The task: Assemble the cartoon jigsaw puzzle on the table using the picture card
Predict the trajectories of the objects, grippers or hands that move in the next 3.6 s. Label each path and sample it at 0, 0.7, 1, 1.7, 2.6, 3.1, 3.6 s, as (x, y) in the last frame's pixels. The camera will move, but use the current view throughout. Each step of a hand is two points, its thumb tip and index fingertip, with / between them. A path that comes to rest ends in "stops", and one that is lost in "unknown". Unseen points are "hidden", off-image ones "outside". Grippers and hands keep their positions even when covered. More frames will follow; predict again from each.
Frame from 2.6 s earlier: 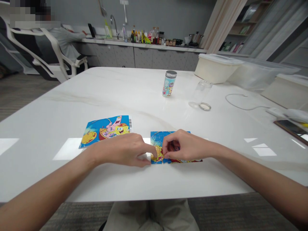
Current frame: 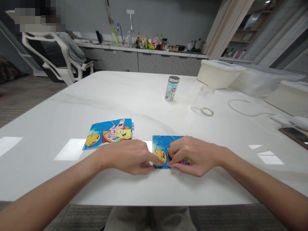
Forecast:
cartoon picture card: (109, 132) (109, 132) (109, 132) (109, 130) (160, 106) (155, 108) (155, 114)
left hand: (149, 168)/(161, 169) (151, 167)/(157, 148) (149, 163)/(154, 144) (114, 128)/(122, 113) (156, 158)/(168, 151) (141, 116)/(136, 105) (146, 119)/(146, 116)
right hand: (173, 166)/(178, 173) (169, 146)/(164, 140) (162, 148)/(154, 133) (159, 117)/(153, 112) (165, 110)/(165, 105) (167, 114)/(166, 104) (164, 118)/(162, 112)

